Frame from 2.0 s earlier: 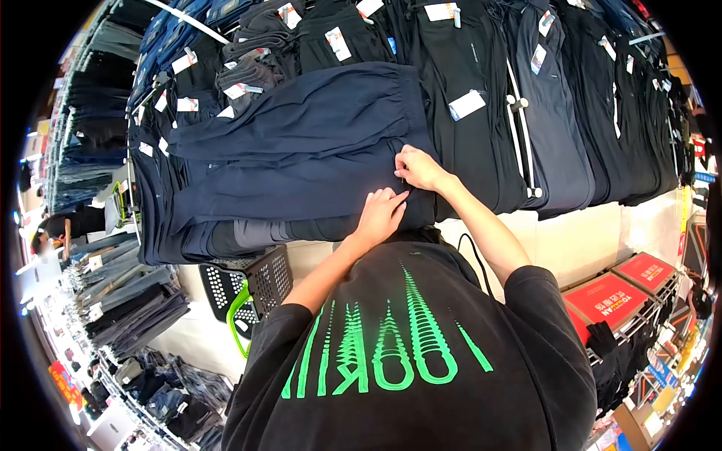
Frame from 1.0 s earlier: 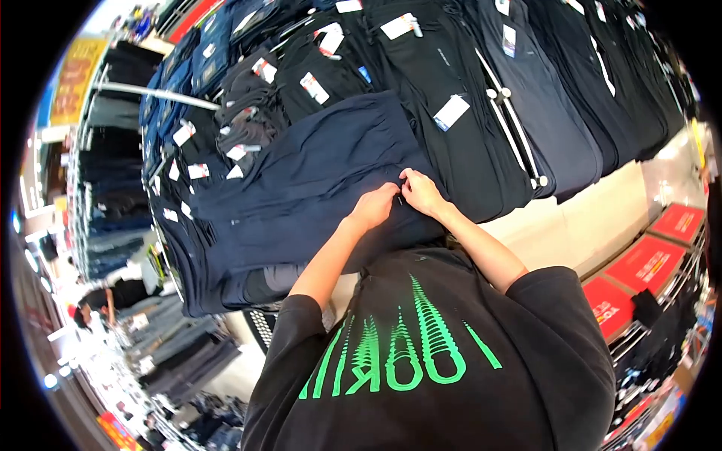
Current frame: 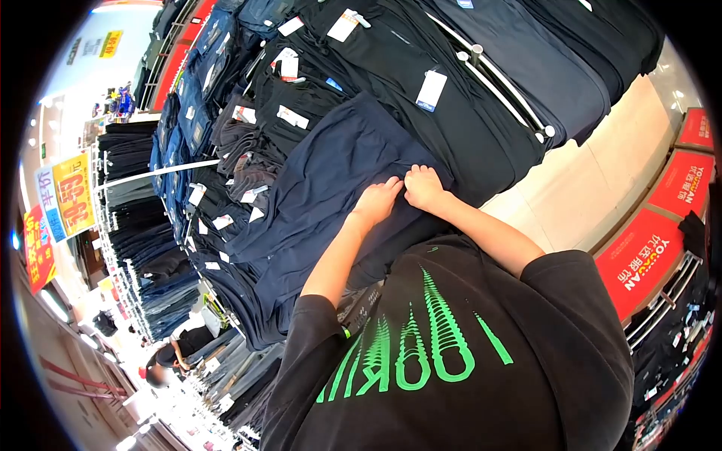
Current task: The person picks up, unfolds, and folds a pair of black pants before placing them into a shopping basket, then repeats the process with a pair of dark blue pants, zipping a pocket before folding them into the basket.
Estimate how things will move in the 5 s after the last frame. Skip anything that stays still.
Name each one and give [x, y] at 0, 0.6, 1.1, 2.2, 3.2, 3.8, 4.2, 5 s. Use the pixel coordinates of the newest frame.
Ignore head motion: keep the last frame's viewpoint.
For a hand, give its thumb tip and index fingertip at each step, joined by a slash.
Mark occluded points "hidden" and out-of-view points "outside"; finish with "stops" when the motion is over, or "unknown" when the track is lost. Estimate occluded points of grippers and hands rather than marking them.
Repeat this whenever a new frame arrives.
left hand: [391, 199]/[400, 183] [395, 195]/[391, 194] [382, 177]/[381, 164] [375, 166]/[371, 158] [373, 151]/[365, 158] [372, 150]/[364, 166] [371, 150]/[364, 169] [373, 158]/[364, 167]
right hand: [410, 191]/[414, 182] [415, 186]/[419, 184] [417, 185]/[419, 184] [412, 190]/[412, 187] [387, 181]/[384, 172] [389, 177]/[386, 169] [383, 177]/[382, 169] [379, 172]/[381, 167]

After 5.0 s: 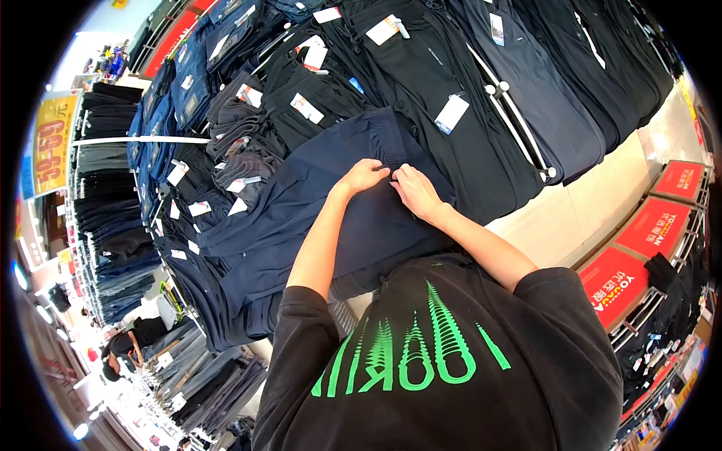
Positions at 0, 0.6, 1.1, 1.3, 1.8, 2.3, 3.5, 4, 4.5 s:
dark navy blue pants: [318, 201] [320, 202] [323, 202] [327, 207] [325, 217] [304, 233] [293, 244] [284, 250] [285, 242]
left hand: [388, 169]/[375, 176] [382, 160]/[376, 164] [386, 174]/[373, 155] [405, 224]/[396, 204] [416, 245]/[402, 222] [386, 254]/[386, 233] [253, 301]/[250, 294] [232, 301]/[234, 302] [247, 289]/[248, 290]
right hand: [394, 184]/[398, 180] [398, 191]/[396, 189] [418, 203]/[420, 191] [425, 197]/[436, 183] [450, 199]/[460, 194] [456, 224]/[435, 206] [464, 204]/[463, 194] [442, 217]/[443, 204] [406, 231]/[410, 216]

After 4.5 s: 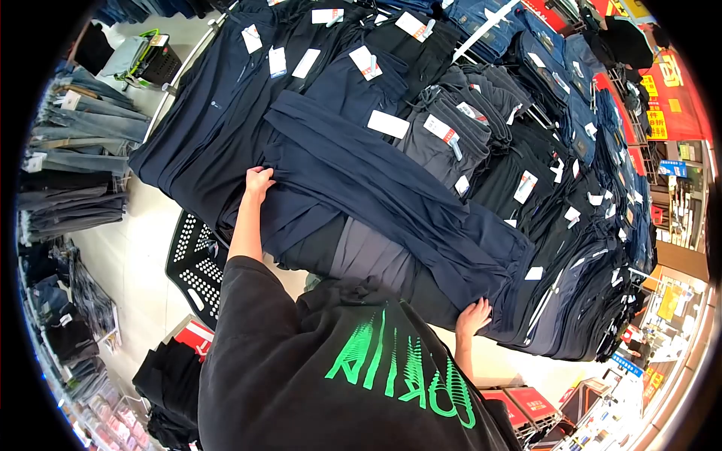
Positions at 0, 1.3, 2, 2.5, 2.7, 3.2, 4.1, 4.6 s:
dark navy blue pants: [393, 205] [460, 259] [464, 258] [472, 269] [478, 276] [481, 283] [475, 264] [451, 269]
left hand: [272, 170]/[263, 167] [453, 264]/[447, 267] [437, 237]/[423, 254] [433, 248]/[415, 267] [429, 252]/[413, 268] [400, 254]/[391, 268] [467, 329]/[460, 326] [387, 257]/[399, 257]
right hand: [473, 305]/[482, 299] [497, 306]/[495, 300] [525, 301]/[515, 302] [540, 323]/[529, 328] [549, 336]/[537, 341] [559, 343]/[544, 353] [454, 334]/[498, 296] [437, 332]/[444, 326]

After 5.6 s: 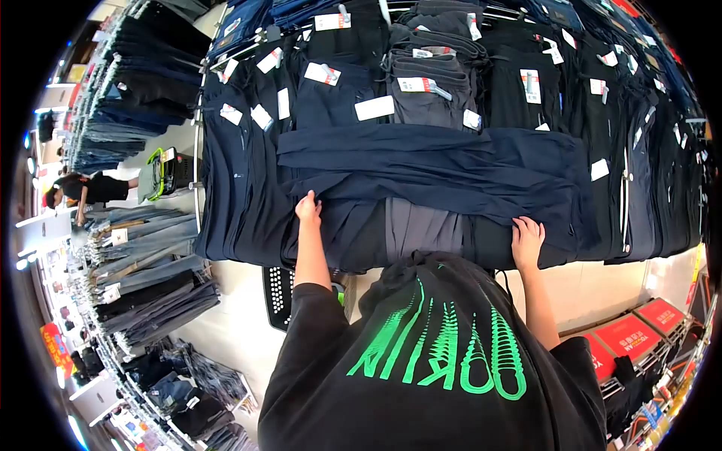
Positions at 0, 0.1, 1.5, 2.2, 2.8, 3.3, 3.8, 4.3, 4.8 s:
dark navy blue pants: [440, 175] [440, 173] [456, 177] [460, 194] [432, 198] [440, 191] [454, 187] [461, 165] [443, 179]
left hand: [311, 189]/[311, 193] [300, 190]/[300, 192] [303, 143]/[300, 138] [274, 201]/[274, 193] [276, 209]/[274, 208] [288, 197]/[277, 202] [280, 190]/[269, 199] [234, 172]/[237, 174] [264, 199]/[258, 204]
right hand: [515, 227]/[517, 220] [523, 225]/[524, 221] [564, 150]/[566, 145] [592, 234]/[593, 232] [588, 225]/[593, 224] [581, 217]/[588, 222] [587, 212]/[590, 211] [625, 168]/[626, 158] [571, 184]/[579, 175]

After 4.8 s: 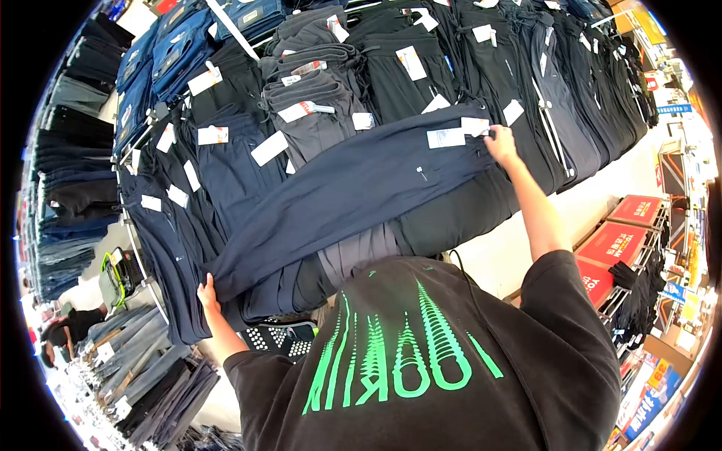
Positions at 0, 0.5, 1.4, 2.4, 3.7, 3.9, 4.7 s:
dark navy blue pants: [355, 189] [334, 195] [345, 192] [405, 170] [461, 181] [423, 199] [439, 159]
left hand: [208, 273]/[206, 278] [199, 269]/[198, 270] [170, 271]/[180, 263] [171, 294]/[180, 281] [184, 274]/[190, 262] [210, 264]/[208, 262] [207, 231]/[206, 229]
right hand: [487, 138]/[493, 126] [358, 200]/[351, 179] [450, 167]/[446, 160] [498, 143]/[506, 140] [587, 142]/[580, 127] [555, 162]/[555, 148] [570, 125]/[566, 113]

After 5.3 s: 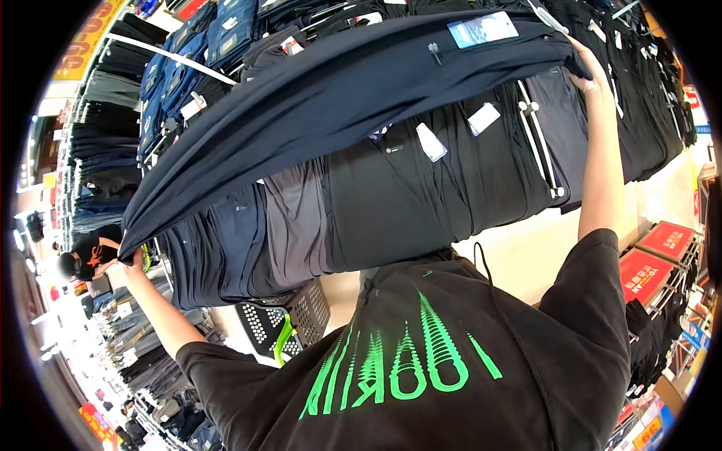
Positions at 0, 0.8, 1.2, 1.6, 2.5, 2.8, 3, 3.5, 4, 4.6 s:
dark navy blue pants: [333, 96] [394, 170] [411, 149] [414, 153] [360, 109] [301, 152] [285, 174] [244, 188] [260, 195] [254, 198]
left hand: [133, 239]/[130, 229] [231, 238]/[219, 237] [467, 252]/[476, 228] [379, 186]/[376, 167] [197, 182]/[205, 172] [187, 201]/[195, 190] [204, 209]/[212, 199] [202, 214]/[209, 203] [215, 251]/[223, 243] [244, 213]/[248, 211]
right hand: [565, 37]/[552, 32] [540, 109]/[532, 102] [564, 82]/[546, 52] [657, 97]/[648, 62] [639, 139]/[639, 111] [449, 108]/[452, 92] [365, 141]/[364, 125] [261, 161]/[269, 147] [314, 186]/[327, 175] [312, 201]/[329, 191]

